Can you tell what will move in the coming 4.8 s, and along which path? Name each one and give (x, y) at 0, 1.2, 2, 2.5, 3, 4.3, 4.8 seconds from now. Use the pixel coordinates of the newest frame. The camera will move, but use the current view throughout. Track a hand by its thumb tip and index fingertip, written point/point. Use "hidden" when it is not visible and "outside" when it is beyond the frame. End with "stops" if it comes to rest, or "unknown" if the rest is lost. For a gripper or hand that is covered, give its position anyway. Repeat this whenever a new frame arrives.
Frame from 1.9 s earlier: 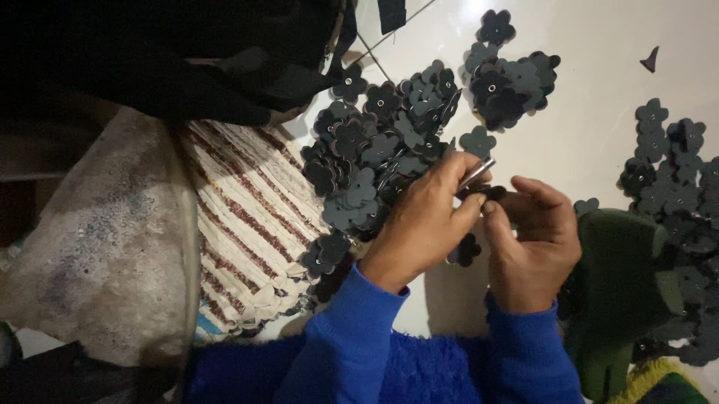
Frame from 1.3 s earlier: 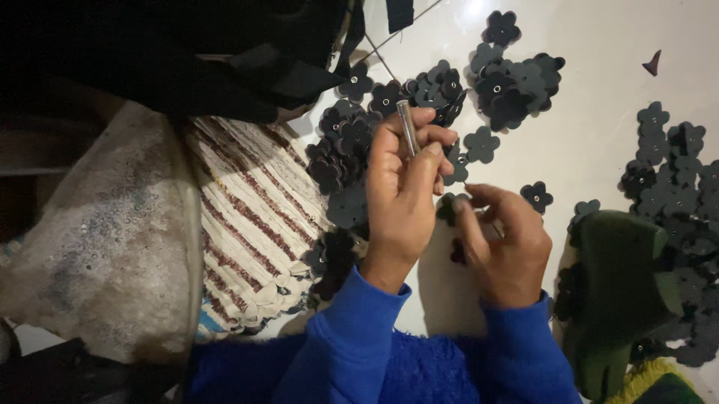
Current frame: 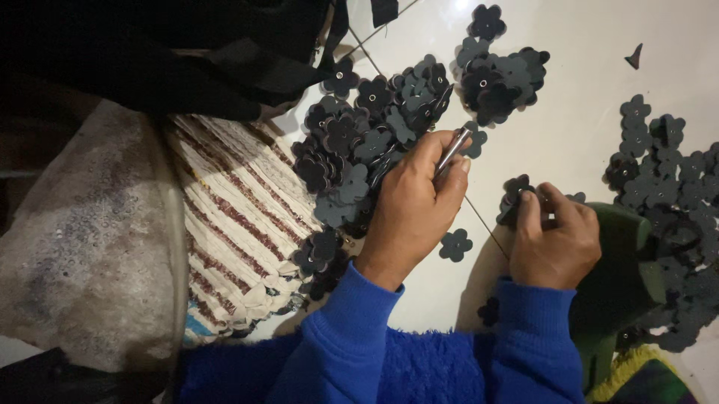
metal punch rod: (453, 150) (482, 174) (469, 172) (424, 143) (460, 167) (483, 203) (469, 217)
black flower cutout: (518, 190) (514, 206) (495, 201) (450, 205) hidden hidden hidden
left hand: (466, 162)/(460, 143) (512, 194)/(493, 191) (489, 196)/(484, 168) (469, 152)/(452, 140) (486, 173)/(473, 160) (467, 227)/(468, 205) (457, 221)/(454, 216)
right hand: (533, 198)/(546, 187) (506, 213)/(542, 214) (508, 206)/(513, 201) (423, 250)/(432, 237) (536, 202)/(548, 194) (512, 220)/(513, 215) (490, 224)/(494, 219)

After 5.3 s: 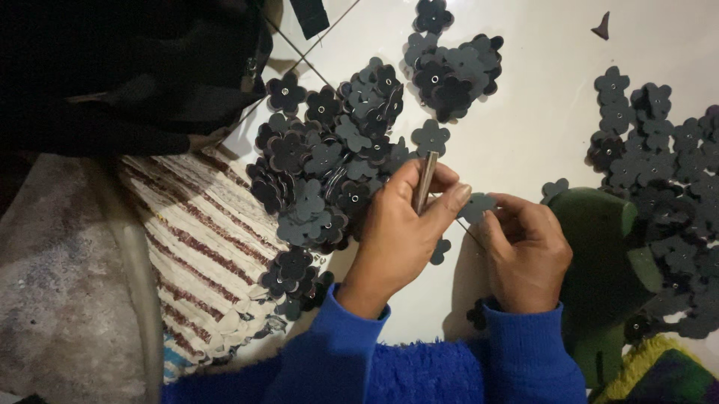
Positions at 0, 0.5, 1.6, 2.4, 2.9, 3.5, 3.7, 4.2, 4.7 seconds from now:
metal punch rod: (426, 182) (436, 188) (449, 192) (446, 195) (446, 196) (440, 187) (446, 189) (451, 191) (455, 199)
left hand: (466, 190)/(455, 189) (462, 202)/(454, 194) (470, 208)/(469, 195) (471, 212)/(472, 201) (471, 214)/(472, 200) (465, 208)/(461, 193) (472, 210)/(469, 192) (465, 213)/(471, 192) (467, 213)/(475, 197)

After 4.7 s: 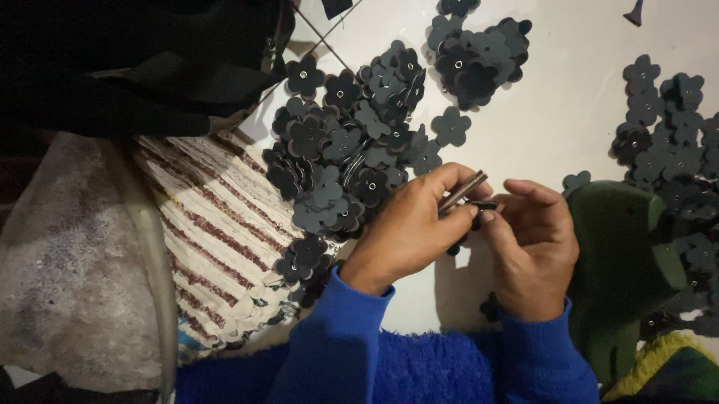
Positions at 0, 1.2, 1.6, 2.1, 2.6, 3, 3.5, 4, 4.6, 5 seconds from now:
metal punch rod: (462, 192) (483, 135) (458, 136) (447, 135) (440, 140) (451, 137) (473, 154) (480, 177) (501, 175) (509, 175)
green plastic shoe last: (621, 265) (621, 265) (621, 265) (621, 265) (621, 265) (621, 265) (621, 265) (615, 253) (647, 236) (686, 287)
left hand: (474, 206)/(483, 190) (484, 159)/(484, 133) (469, 149)/(468, 140) (456, 145)/(458, 132) (452, 150)/(453, 138) (460, 149)/(463, 137) (474, 167)/(479, 149) (475, 186)/(485, 174) (497, 182)/(507, 169) (497, 185)/(512, 170)
right hand: (487, 216)/(509, 188) (483, 213)/(493, 205) (492, 207)/(504, 201) (454, 198)/(463, 171) (444, 198)/(458, 170) (456, 202)/(472, 174) (461, 200)/(477, 175) (564, 265)/(641, 246) (583, 286)/(647, 252) (539, 298)/(597, 238)

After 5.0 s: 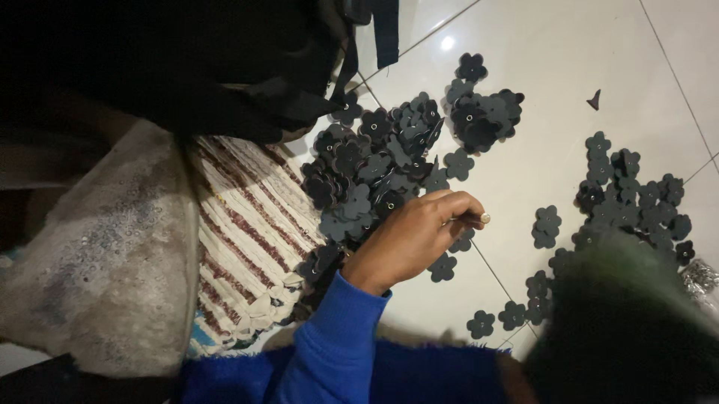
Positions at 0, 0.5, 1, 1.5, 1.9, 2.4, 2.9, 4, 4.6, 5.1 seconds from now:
metal punch rod: (476, 219) (473, 215) (470, 212) (466, 208) (458, 214) (458, 214) (471, 225) (489, 256) (491, 258) (451, 208)
green plastic shoe last: (624, 331) (542, 284) (575, 281) (531, 266) (517, 268) (518, 266) (519, 267) (650, 366) (583, 319) (523, 289)
left hand: (465, 226)/(479, 214) (473, 225)/(488, 209) (478, 227)/(490, 212) (474, 225)/(480, 219) (461, 230)/(470, 225) (462, 231)/(471, 224) (474, 241)/(484, 236) (476, 267)/(497, 258) (485, 262)/(500, 252) (462, 233)/(467, 222)
right hand: (496, 338)/(548, 285) (495, 338)/(552, 279) (504, 335)/(565, 279) (490, 315)/(542, 282) (473, 318)/(534, 284) (472, 318)/(537, 285) (470, 317)/(535, 286) (518, 374)/(560, 314) (517, 378)/(580, 319) (484, 343)/(526, 301)

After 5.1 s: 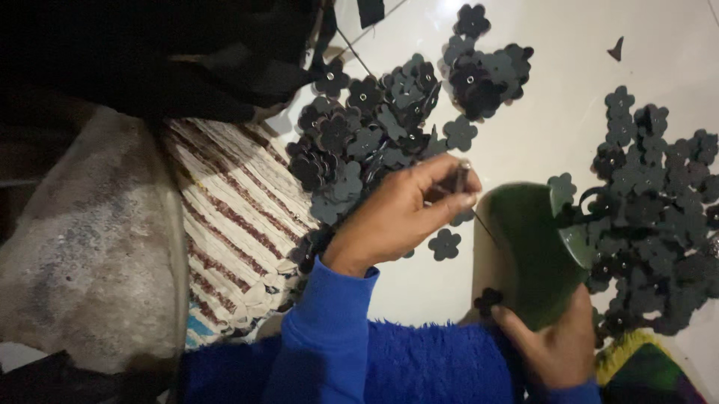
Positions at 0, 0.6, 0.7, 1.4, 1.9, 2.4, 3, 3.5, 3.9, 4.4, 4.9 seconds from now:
metal punch rod: (461, 178) (472, 208) (472, 209) (468, 196) (447, 167) (456, 173) (476, 199) (482, 200) (472, 187) (474, 185) (485, 206)
green plastic shoe last: (537, 258) (531, 251) (531, 252) (531, 251) (531, 250) (532, 251) (536, 251) (654, 306) (632, 281) (596, 280) (636, 307)
left hand: (472, 204)/(478, 192) (474, 234)/(478, 227) (475, 234)/(478, 229) (471, 213)/(486, 206) (461, 186)/(473, 179) (465, 191)/(480, 179) (477, 209)/(496, 200) (481, 210)/(502, 201) (475, 203)/(492, 188) (476, 203)/(492, 186) (477, 216)/(499, 201)
right hand: (498, 311)/(540, 269) (490, 305)/(543, 267) (490, 305)/(545, 269) (490, 305)/(549, 267) (489, 305)/(548, 266) (490, 306)/(551, 263) (494, 306)/(543, 266) (536, 348)/(582, 301) (525, 346)/(574, 296) (512, 340)/(566, 286) (513, 345)/(576, 287)

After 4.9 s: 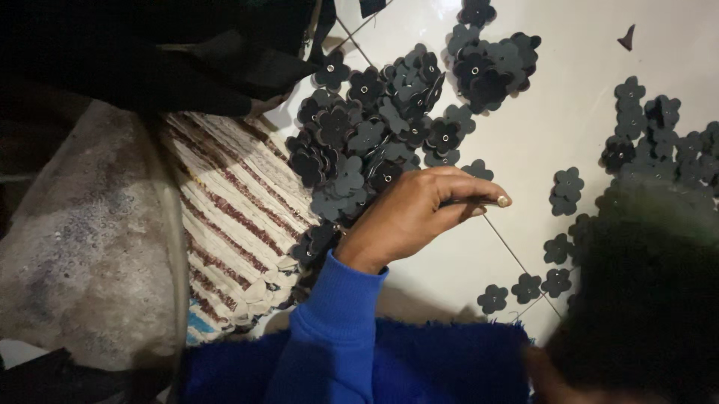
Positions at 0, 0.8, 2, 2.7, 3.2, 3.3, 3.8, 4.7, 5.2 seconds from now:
metal punch rod: (488, 201) hidden (430, 211) (424, 215) (456, 195) (465, 198) (473, 208) (430, 139) (382, 108)
green plastic shoe last: (640, 303) (558, 269) (515, 263) (509, 250) (541, 226) (562, 226) (545, 226) (554, 241) (486, 239)
left hand: (480, 212)/(502, 197) (481, 214)/(499, 194) (430, 230)/(424, 223) (417, 233)/(416, 222) (456, 205)/(461, 186) (463, 213)/(470, 190) (458, 224)/(465, 209) (438, 150)/(432, 127) (409, 119)/(403, 94)
right hand: (516, 341)/(579, 283) (506, 335)/(563, 273) (499, 329)/(536, 277) (506, 313)/(562, 249) (524, 293)/(590, 232) (528, 291)/(594, 238) (523, 289)/(583, 231) (511, 302)/(575, 246) (489, 303)/(546, 236)

